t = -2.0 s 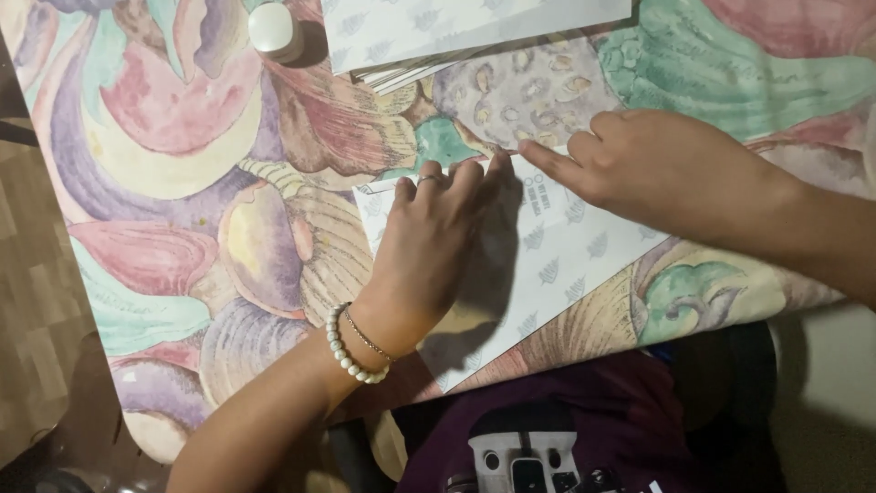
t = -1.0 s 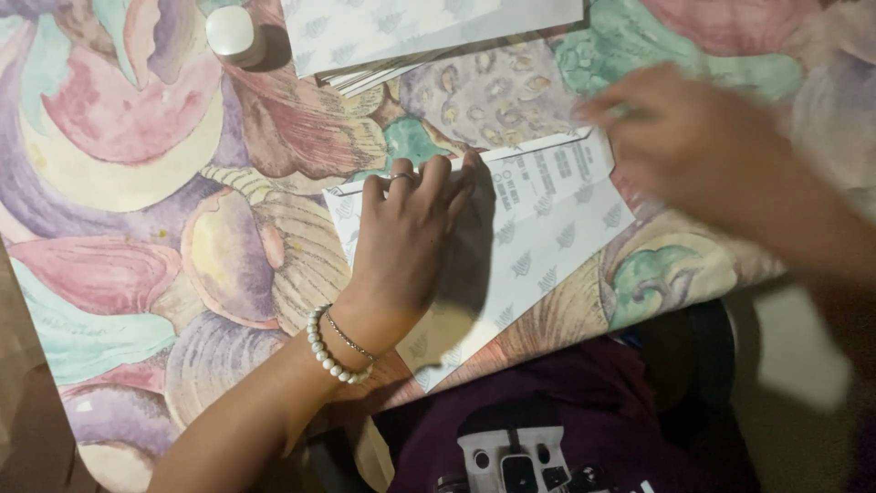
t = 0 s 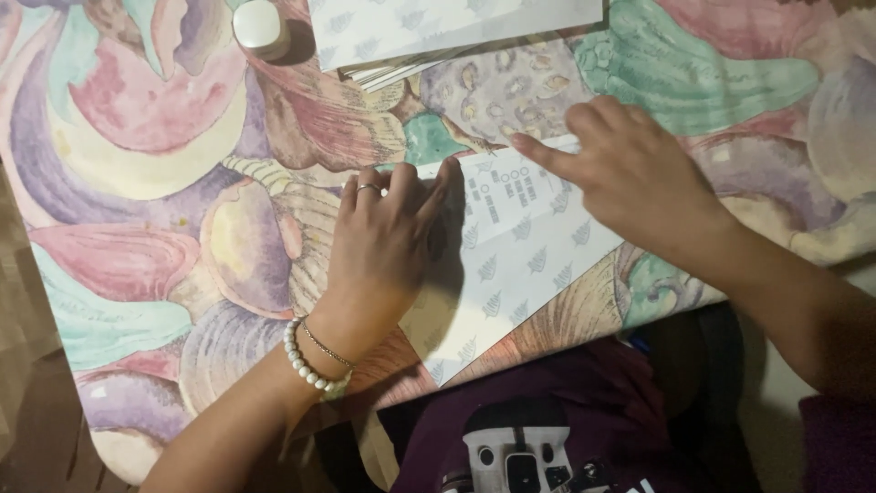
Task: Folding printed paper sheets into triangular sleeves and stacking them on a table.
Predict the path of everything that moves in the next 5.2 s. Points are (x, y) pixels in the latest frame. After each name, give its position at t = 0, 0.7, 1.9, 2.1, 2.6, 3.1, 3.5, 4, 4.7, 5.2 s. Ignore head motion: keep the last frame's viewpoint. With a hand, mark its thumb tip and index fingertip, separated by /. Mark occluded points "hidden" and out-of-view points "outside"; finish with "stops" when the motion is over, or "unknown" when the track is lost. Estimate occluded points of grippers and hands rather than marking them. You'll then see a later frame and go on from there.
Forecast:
leaf-printed white paper sheet: (493, 246) (522, 236) (527, 98) (489, 112) (549, 214) (542, 215) (547, 200) (602, 206) (582, 217) (582, 214)
left hand: (433, 210)/(450, 162) (493, 157)/(523, 134) (411, 162)/(413, 107) (435, 251)/(373, 152) (399, 191)/(391, 141) (394, 192)/(407, 190) (390, 202)/(404, 199) (439, 283)/(438, 276) (446, 287)/(444, 284) (440, 289)/(446, 285)
right hand: (612, 153)/(521, 132) (697, 147)/(675, 94) (576, 158)/(626, 26) (611, 124)/outside (547, 140)/(474, 124) (523, 148)/(460, 145) (516, 325)/(498, 301) (496, 328)/(494, 291) (513, 292)/(502, 287) (517, 286)/(497, 269)

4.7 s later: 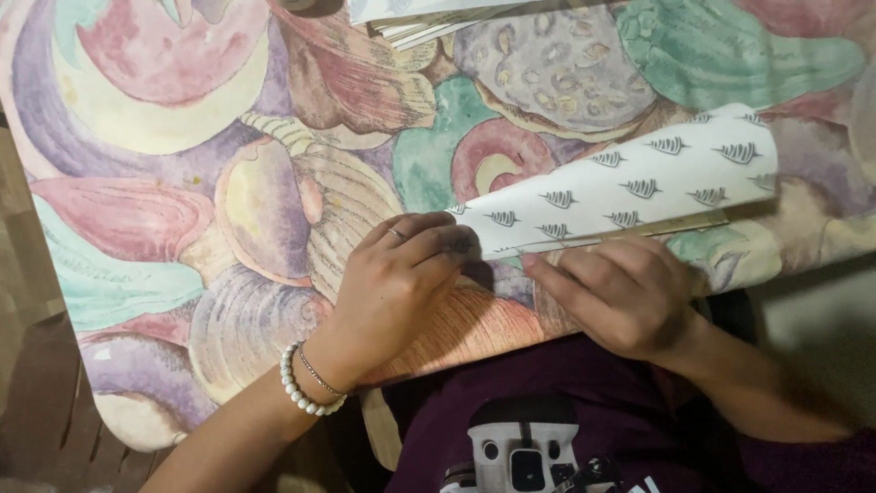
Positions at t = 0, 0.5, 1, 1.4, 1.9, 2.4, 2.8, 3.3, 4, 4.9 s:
leaf-printed white paper sheet: (616, 189) (613, 188) (604, 191) (600, 196) (602, 196) (602, 195) (605, 192) (611, 188) (591, 195) (606, 189)
left hand: (468, 259)/(465, 257) (461, 261)/(468, 257) (451, 270)/(458, 275) (446, 273)/(467, 263) (438, 277)/(461, 272) (456, 273)/(463, 272) (460, 268)/(465, 269) (469, 275)/(474, 261) (456, 300)/(521, 246) (474, 260)/(498, 266)
right hand: (538, 266)/(528, 260) (537, 262)/(519, 244) (552, 248)/(529, 241) (598, 239)/(580, 236) (597, 247)/(582, 240) (599, 249)/(586, 243) (589, 245)/(590, 243) (539, 273)/(513, 210) (685, 141)/(699, 118) (674, 234)/(662, 227)

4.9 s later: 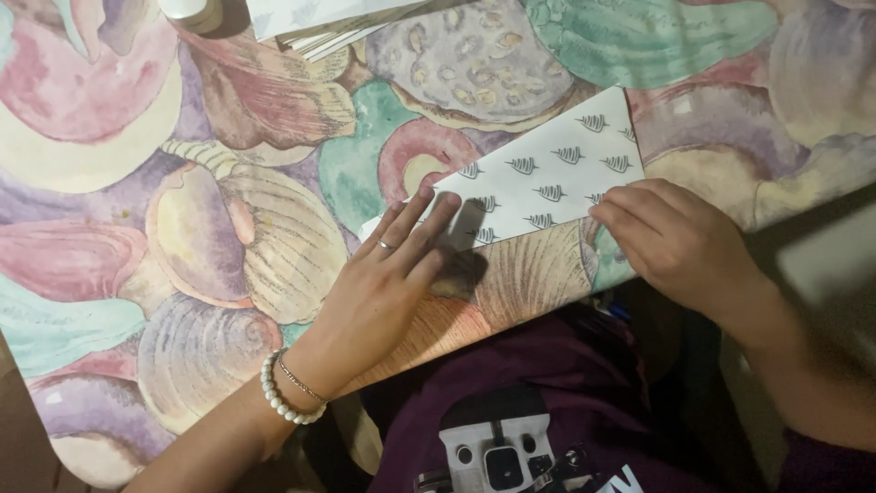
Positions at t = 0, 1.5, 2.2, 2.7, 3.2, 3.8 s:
left hand: (411, 263)/(435, 265) (435, 273)/(486, 238) (427, 263)/(454, 228) (431, 264)/(463, 216) (429, 268)/(462, 217) (434, 272)/(490, 223)
right hand: (610, 214)/(597, 209) (564, 222)/(560, 215) (610, 212)/(594, 211) (612, 221)/(592, 213) (534, 167)/(518, 157) (582, 124)/(604, 104)

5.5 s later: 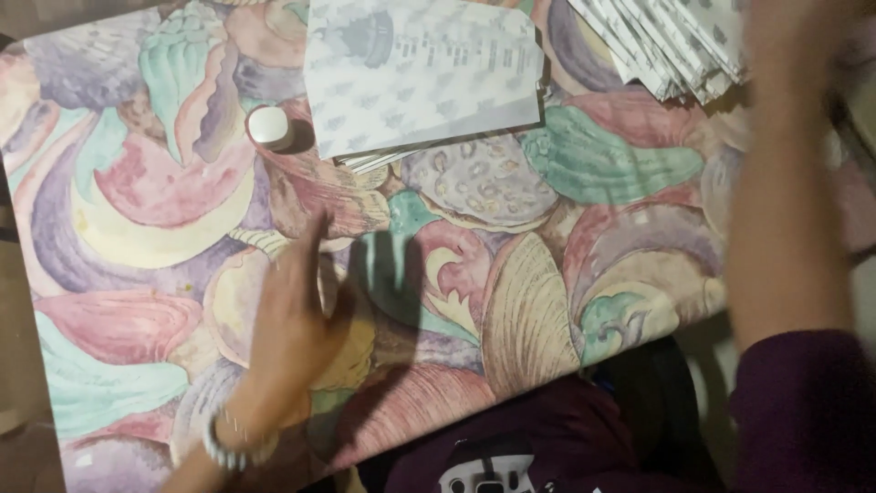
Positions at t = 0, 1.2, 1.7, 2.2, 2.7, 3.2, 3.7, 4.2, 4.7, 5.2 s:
leaf-printed white paper sheet: (424, 71) (420, 47) (422, 42) (416, 39) (431, 43) outside (453, 264) (459, 226) (466, 276) (462, 268)
left hand: (346, 271)/(319, 207) (354, 129)/(372, 140) (374, 126)/(392, 103) (382, 119)/(394, 134) (380, 107)/(402, 108) (419, 132)/(403, 92) (356, 219)/(377, 204) (366, 262)/(354, 239) (354, 312)/(357, 300) (336, 316)/(345, 293)

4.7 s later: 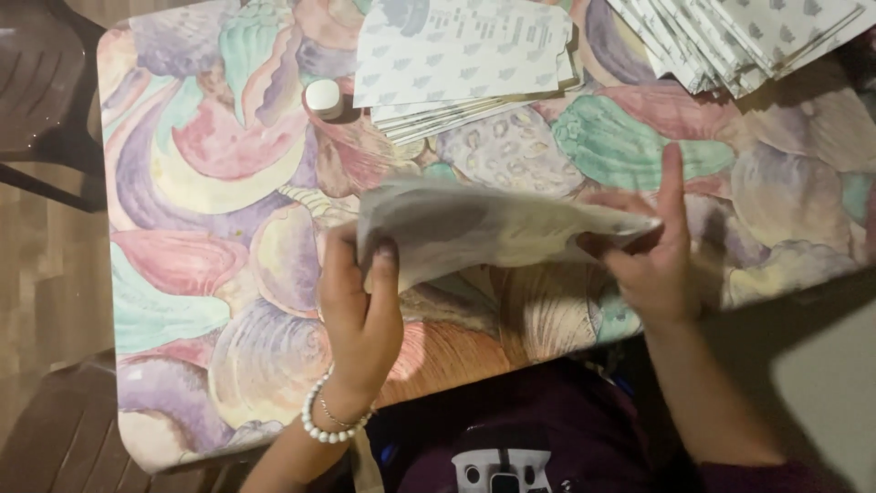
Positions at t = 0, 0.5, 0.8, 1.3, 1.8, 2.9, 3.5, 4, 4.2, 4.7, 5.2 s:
leaf-printed white paper sheet: (486, 226) (484, 224) (478, 229) (474, 236) (490, 237) (477, 222) (474, 234) (465, 215) stops
left hand: (382, 243)/(386, 237) (365, 255)/(374, 237) (349, 258)/(366, 233) (381, 247)/(378, 224) (372, 255)/(378, 249) (354, 249)/(358, 228) (352, 252)/(353, 224) (351, 238)/(355, 259) (353, 239)/(364, 234) (347, 245)/(358, 231) (347, 249)/(361, 237)
right hand: (584, 235)/(683, 141) (575, 250)/(669, 160) (577, 245)/(667, 164) (584, 236)/(651, 159) (583, 230)/(650, 170) (555, 233)/(604, 169) (554, 223)/(608, 167) (574, 240)/(592, 228) (572, 241)/(590, 218) (563, 231)/(583, 207) (571, 238)/(604, 187)

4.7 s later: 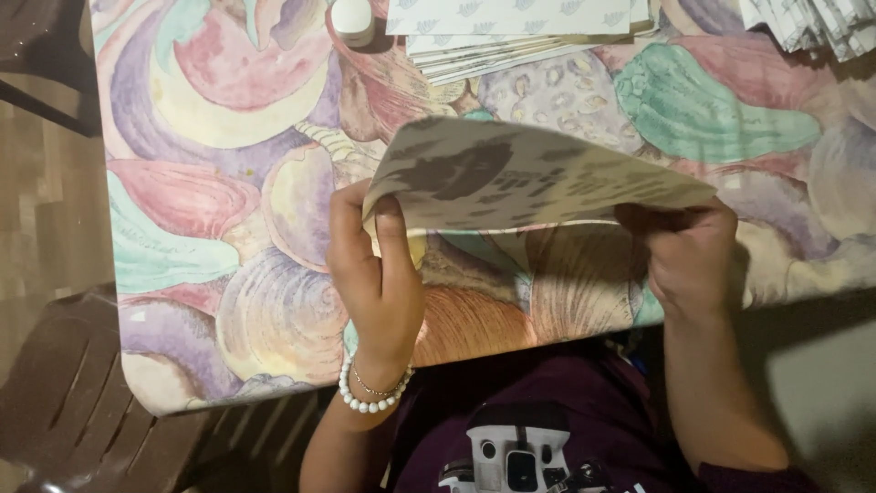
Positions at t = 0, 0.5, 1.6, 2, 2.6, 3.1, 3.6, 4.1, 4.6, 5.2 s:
leaf-printed white paper sheet: (527, 178) (521, 178) (493, 183) (525, 268) (517, 230) (515, 226) (512, 226) (517, 107) (513, 113) (515, 97)
left hand: (382, 205)/(394, 189) (380, 210)/(395, 196) (382, 212)/(399, 193) (409, 262)/(402, 223) (430, 151)/(446, 140) (438, 151)/(445, 144) (425, 128)/(418, 83) (416, 136)/(426, 131) (388, 147)/(403, 131) (383, 142)/(393, 126)
right hand: (613, 206)/(640, 180) (627, 216)/(671, 160) (561, 141)/(575, 142) (527, 170)/(526, 163) (497, 148)/(494, 145) (498, 150)/(495, 149) (504, 145)/(500, 144) (597, 81)/(628, 34) (602, 127)/(615, 57) (597, 133)/(633, 55)

